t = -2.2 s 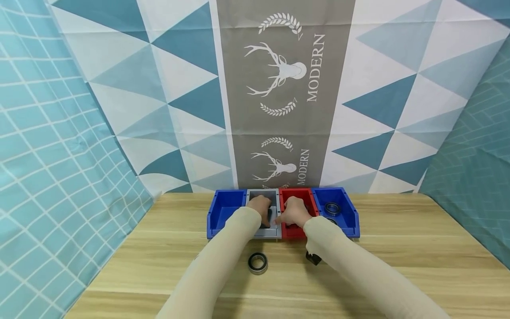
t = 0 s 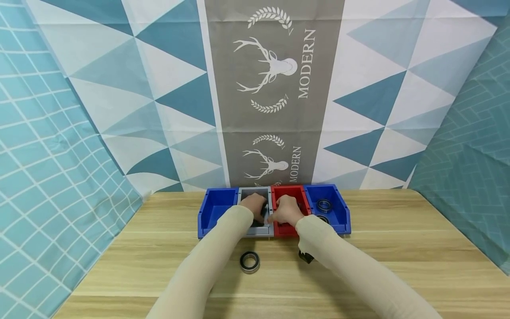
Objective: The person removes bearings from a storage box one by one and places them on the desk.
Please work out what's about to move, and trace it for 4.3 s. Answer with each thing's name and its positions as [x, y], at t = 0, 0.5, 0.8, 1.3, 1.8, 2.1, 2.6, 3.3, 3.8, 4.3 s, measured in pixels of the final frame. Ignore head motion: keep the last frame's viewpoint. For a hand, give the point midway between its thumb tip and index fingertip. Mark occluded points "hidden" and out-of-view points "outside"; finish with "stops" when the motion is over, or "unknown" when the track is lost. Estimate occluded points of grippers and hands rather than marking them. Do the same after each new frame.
black and silver ball bearing: [262, 212] [262, 211] [261, 209] [258, 207] [257, 206] [257, 205] [256, 206] [254, 209] [254, 211] [252, 214]

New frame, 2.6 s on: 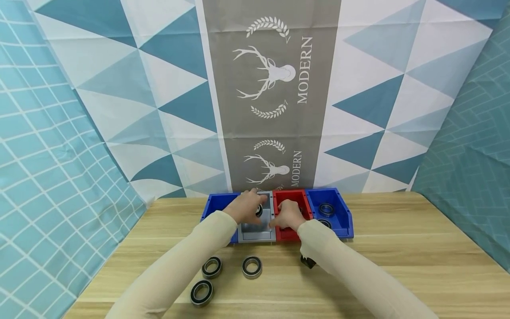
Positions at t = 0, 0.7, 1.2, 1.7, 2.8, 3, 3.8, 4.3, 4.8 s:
black and silver ball bearing: [257, 210] [255, 213] [255, 215] [254, 218] [252, 224] [252, 226] [254, 231] [253, 233] [252, 237]
left hand: [260, 214] [257, 218] [257, 220] [255, 222] [254, 229] [253, 230] [255, 237] [254, 240] [253, 243]

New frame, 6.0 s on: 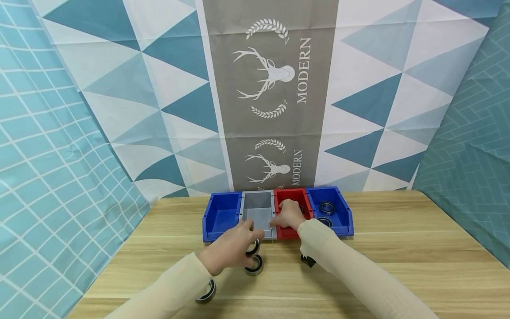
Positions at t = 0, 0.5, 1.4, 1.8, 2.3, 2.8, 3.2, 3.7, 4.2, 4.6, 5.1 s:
black and silver ball bearing: [252, 247] [253, 252] [255, 262] [255, 265] [254, 271] [254, 277] [255, 284] [254, 291] [253, 296] stops
left hand: [255, 256] [254, 259] [256, 271] [256, 274] [254, 280] [255, 290] [256, 297] [254, 305] [253, 309] stops

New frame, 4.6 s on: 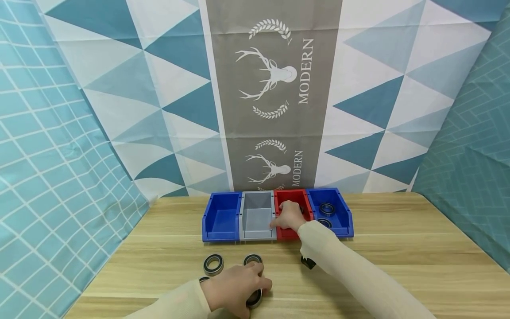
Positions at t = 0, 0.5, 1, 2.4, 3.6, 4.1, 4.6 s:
left hand: [254, 310] [256, 312] [254, 305] [273, 214] [271, 208] stops
right hand: [270, 219] [270, 219] [271, 221] [280, 222] [278, 225] stops

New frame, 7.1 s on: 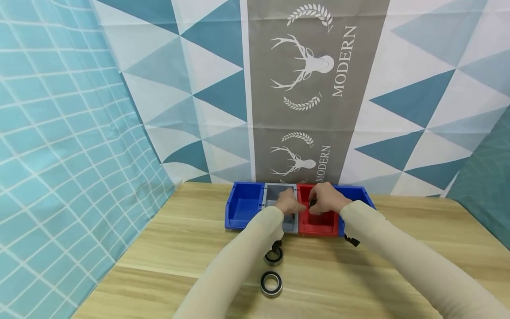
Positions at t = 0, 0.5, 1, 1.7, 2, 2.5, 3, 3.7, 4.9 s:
black and silver ball bearing: [314, 204] [315, 205] [316, 203] [321, 206] [321, 209] [324, 213] [326, 217] [323, 223] [323, 230]
right hand: [307, 208] [308, 208] [310, 207] [313, 211] [313, 214] [315, 217] [317, 223] [314, 228] [312, 237]

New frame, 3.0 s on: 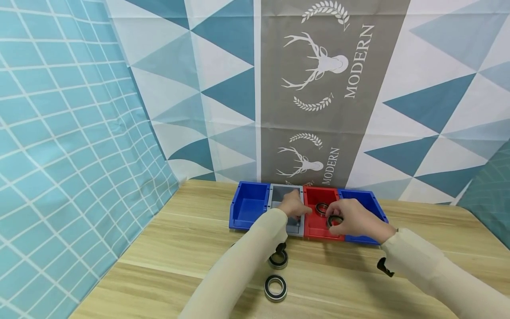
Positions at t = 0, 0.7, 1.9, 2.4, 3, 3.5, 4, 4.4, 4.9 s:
black and silver ball bearing: [335, 222] [332, 227] [332, 235] [331, 242] [328, 249] [326, 252] [324, 256] [323, 258] [322, 260]
right hand: [325, 227] [322, 232] [320, 241] [321, 247] [317, 254] [315, 259] [313, 262] [312, 266] [312, 268]

